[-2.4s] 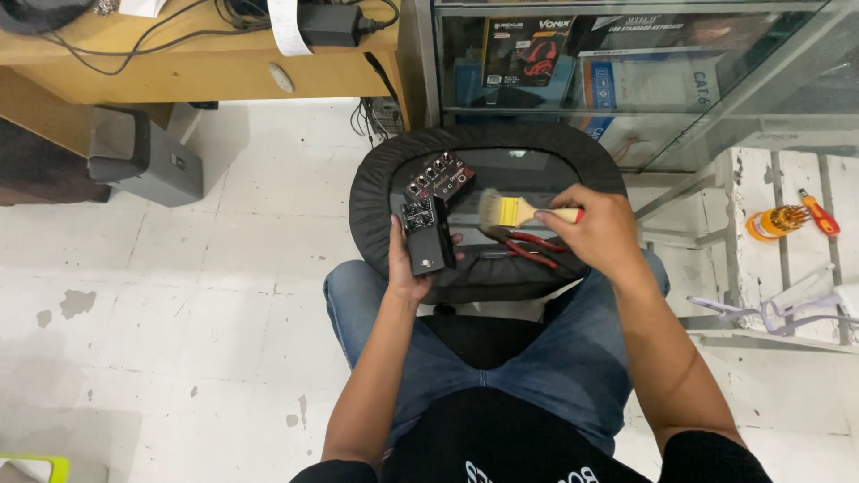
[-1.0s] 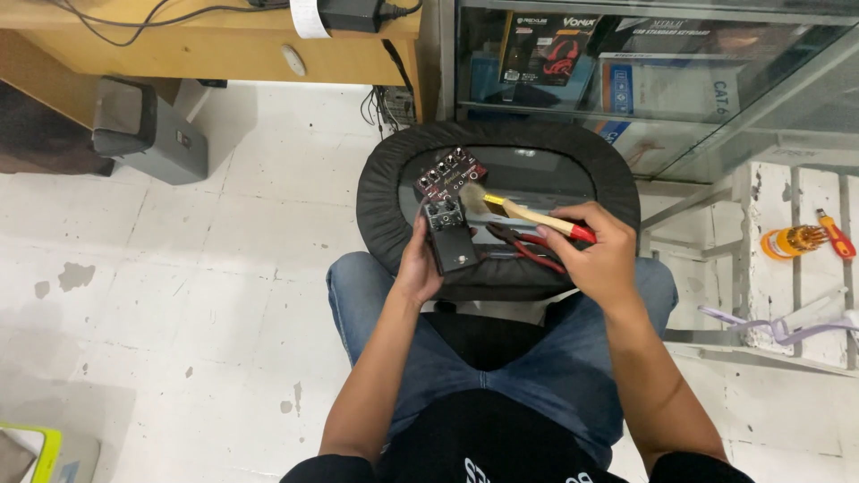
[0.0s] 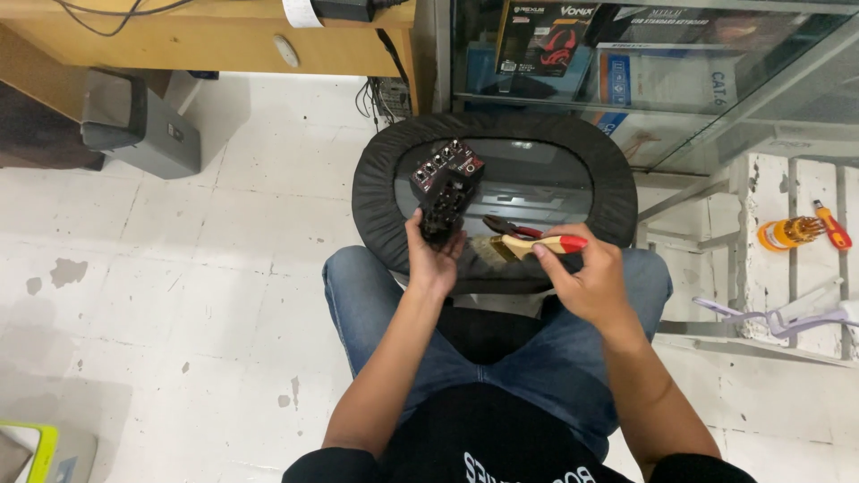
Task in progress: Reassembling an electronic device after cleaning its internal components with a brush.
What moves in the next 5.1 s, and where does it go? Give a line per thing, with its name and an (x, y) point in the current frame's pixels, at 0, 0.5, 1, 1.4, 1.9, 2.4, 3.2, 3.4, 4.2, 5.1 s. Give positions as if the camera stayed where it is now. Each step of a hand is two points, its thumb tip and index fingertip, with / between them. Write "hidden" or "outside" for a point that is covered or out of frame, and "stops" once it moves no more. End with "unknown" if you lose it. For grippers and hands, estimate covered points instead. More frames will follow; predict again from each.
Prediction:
small black effects pedal: (444, 215) (454, 218) (471, 220) (482, 228) (485, 240) (490, 241) (473, 239) (472, 231) (467, 201) (461, 217)
paintbrush with red-tipped handle: (523, 247) (543, 236) (550, 215) (564, 191) (545, 199) (529, 219) (508, 215) (524, 196) (531, 237) (514, 245)
left hand: (417, 207)/(436, 221) (422, 219)/(454, 227) (453, 227)/(449, 226) (464, 233)/(461, 237) (466, 232)/(477, 245) (466, 227)/(489, 249) (451, 221)/(472, 243) (446, 219)/(471, 240) (455, 215)/(443, 181) (466, 233)/(418, 193)
right hand: (536, 246)/(542, 236) (562, 227)/(566, 225) (556, 204)/(565, 205) (575, 181)/(585, 185) (552, 200)/(559, 197) (525, 228)/(529, 226) (512, 224)/(518, 222) (529, 212)/(536, 209) (542, 228)/(552, 231) (520, 230)/(528, 239)

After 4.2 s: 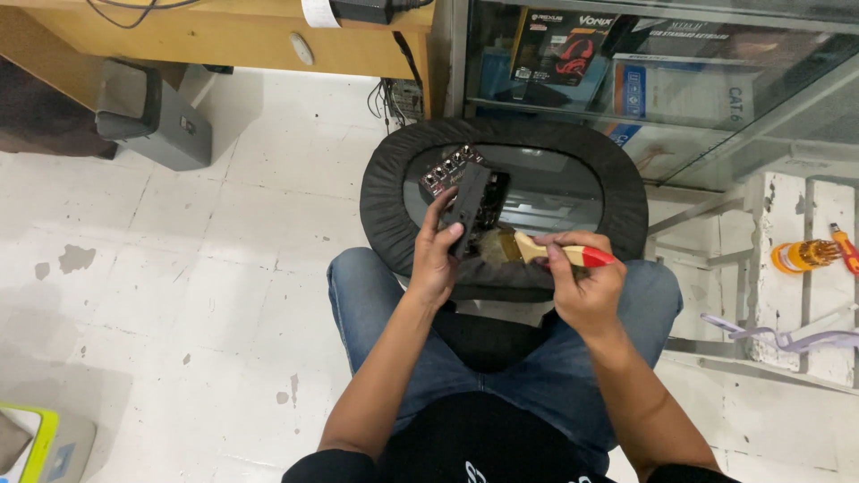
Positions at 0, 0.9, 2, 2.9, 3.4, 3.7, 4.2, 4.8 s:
small black effects pedal: (476, 208) (471, 223) (415, 229) (395, 182) stops
paintbrush with red-tipped handle: (540, 250) (523, 256) (582, 206) (620, 216) (638, 199) (619, 200) (612, 206) (612, 206)
large black and red effects pedal: (450, 172) (450, 172) (450, 172) (450, 172) (470, 174) (465, 189) (477, 244) (478, 273)
black pedal back cover: hidden hidden hidden hidden hidden hidden (493, 242) (495, 270)
left hand: (463, 222)/(453, 187) (473, 240)/(427, 198) (401, 228)/(392, 229) (420, 204)/(389, 174) (465, 212)/(434, 164) (474, 198)/(443, 196) (469, 261)/(474, 248) (466, 273)/(477, 269)
right hand: (552, 240)/(562, 244) (529, 241)/(537, 251) (587, 214)/(584, 207) (612, 227)/(611, 220) (621, 218)/(623, 206) (581, 221)/(595, 213) (510, 235)/(522, 205) (493, 244)/(509, 224)

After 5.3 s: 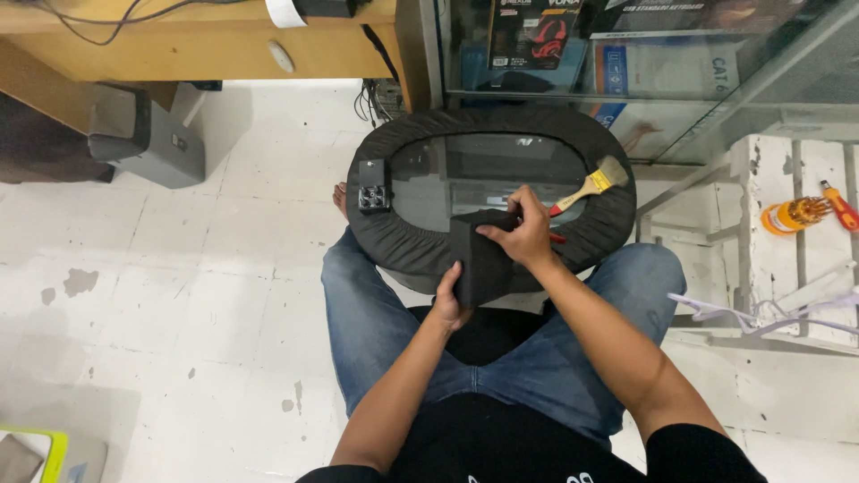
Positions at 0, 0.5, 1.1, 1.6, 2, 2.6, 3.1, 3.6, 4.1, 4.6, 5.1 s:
large black and red effects pedal: (479, 256) (494, 249) (477, 263) (491, 286) (480, 244) (473, 256) (459, 269) (448, 264) (459, 234) (429, 244) (431, 244)
black pedal back cover: (495, 260) hidden hidden hidden hidden (492, 280) (475, 281) (466, 262) (474, 224) (442, 231) hidden
white plastic pry knife: (817, 288) (817, 288) (817, 288) (817, 288) (817, 288) (817, 288) (817, 288) (746, 299) (556, 240) (492, 268) (492, 262)
left hand: (459, 254)/(478, 259) (474, 315)/(473, 199) (465, 285)/(472, 201) (485, 353)/(492, 220) (477, 301)/(455, 186) (481, 281)/(454, 215) (454, 270)/(434, 221) (437, 261)/(424, 217) (423, 203)/(447, 203) (405, 220)/(379, 214) (412, 220)/(380, 217)
right hand: (476, 225)/(513, 210) (501, 306)/(560, 220) (469, 351)/(539, 222) (456, 345)/(494, 224) (476, 297)/(499, 197) (525, 269)/(542, 231) (740, 280)/(798, 289) (750, 300)/(762, 289) (561, 252)/(557, 226) (492, 272)/(496, 262) (491, 263)/(492, 260)

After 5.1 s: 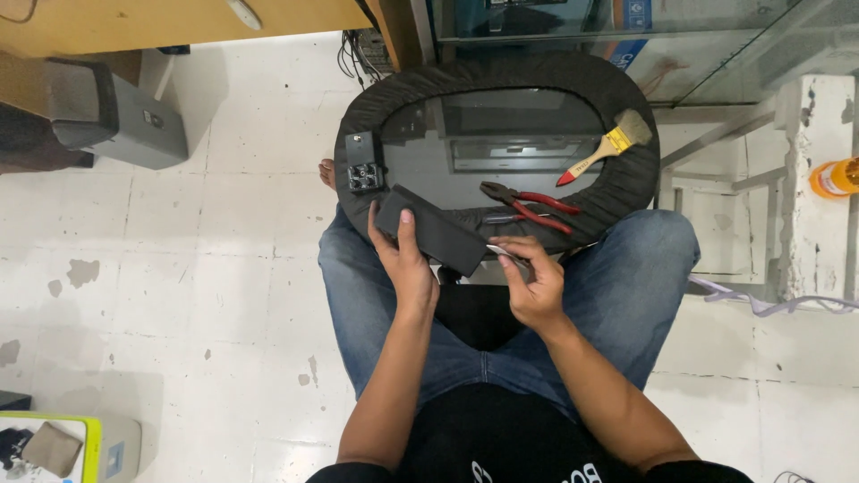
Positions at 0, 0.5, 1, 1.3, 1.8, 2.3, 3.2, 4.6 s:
large black and red effects pedal: (431, 232) (448, 238) (443, 228) (443, 225) (444, 222) (444, 221) (433, 211) (427, 212)
white plastic pry knife: (499, 251) (506, 239) (496, 237) (491, 235) (486, 229) (490, 226) (466, 227) (472, 229)
left hand: (407, 210)/(372, 204) (435, 208)/(397, 200) (429, 198)/(398, 204) (432, 197)/(399, 204) (433, 198)/(402, 206) (430, 196)/(401, 209) (465, 228)/(396, 187) (457, 225)/(400, 193)
right hand: (498, 252)/(500, 249) (504, 241)/(506, 232) (499, 242)/(498, 230) (496, 242)/(494, 231) (495, 238)/(492, 227) (496, 234)/(497, 224) (477, 238)/(476, 227) (480, 239)/(482, 233)

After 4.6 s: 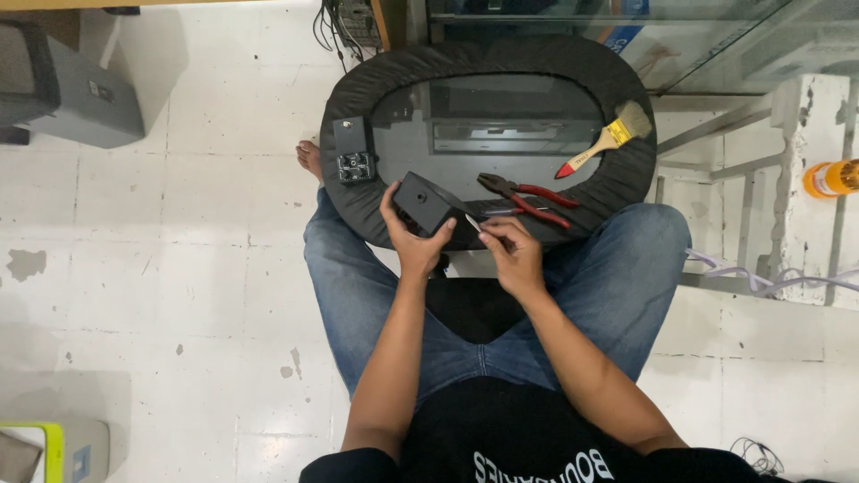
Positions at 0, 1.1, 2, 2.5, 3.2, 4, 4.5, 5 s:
white plastic pry knife: (476, 225) (465, 240) (486, 209) (482, 213) stops
left hand: (458, 219)/(396, 184) (460, 222)/(399, 179) (453, 195)/(390, 182) (454, 202)/(391, 189) stops
right hand: (480, 234)/(483, 228) (466, 240)/(467, 237) (491, 224)/(481, 229) (487, 227)/(482, 231) (486, 227)/(481, 227) (486, 227)/(478, 219) stops

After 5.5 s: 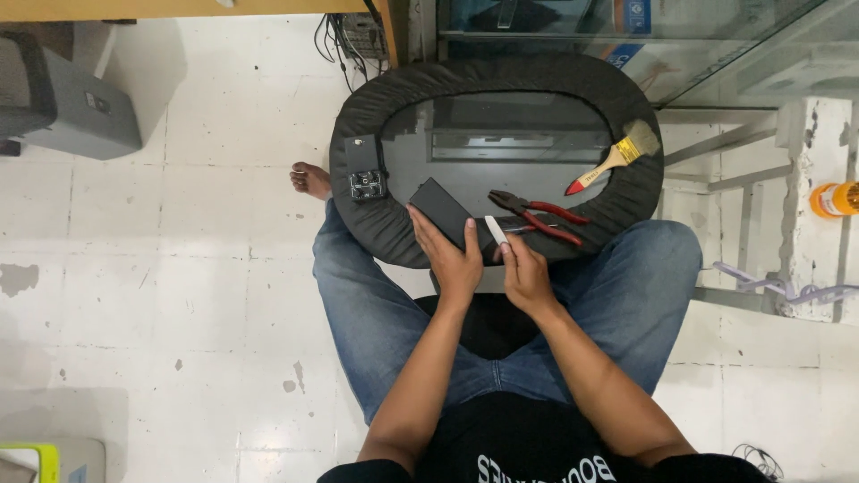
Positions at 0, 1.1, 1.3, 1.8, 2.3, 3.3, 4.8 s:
large black and red effects pedal: (443, 213) (442, 212) (442, 212) (442, 213) (444, 216) (436, 232) (432, 179)
black pedal back cover: hidden hidden hidden hidden (469, 198) (504, 164) (509, 164)
white plastic pry knife: (497, 232) (495, 233) (494, 234) (492, 234) (504, 218) (564, 174) (586, 160)
left hand: (469, 222)/(410, 207) (468, 221)/(410, 205) (468, 221)/(410, 205) (469, 221)/(411, 205) (470, 223)/(411, 208) (434, 244)/(402, 236) (439, 188)/(389, 176)
right hand: (504, 247)/(494, 242) (505, 245)/(494, 243) (504, 247)/(492, 242) (502, 248)/(494, 241) (508, 236)/(503, 230) (544, 183)/(540, 186) (602, 185)/(602, 173)

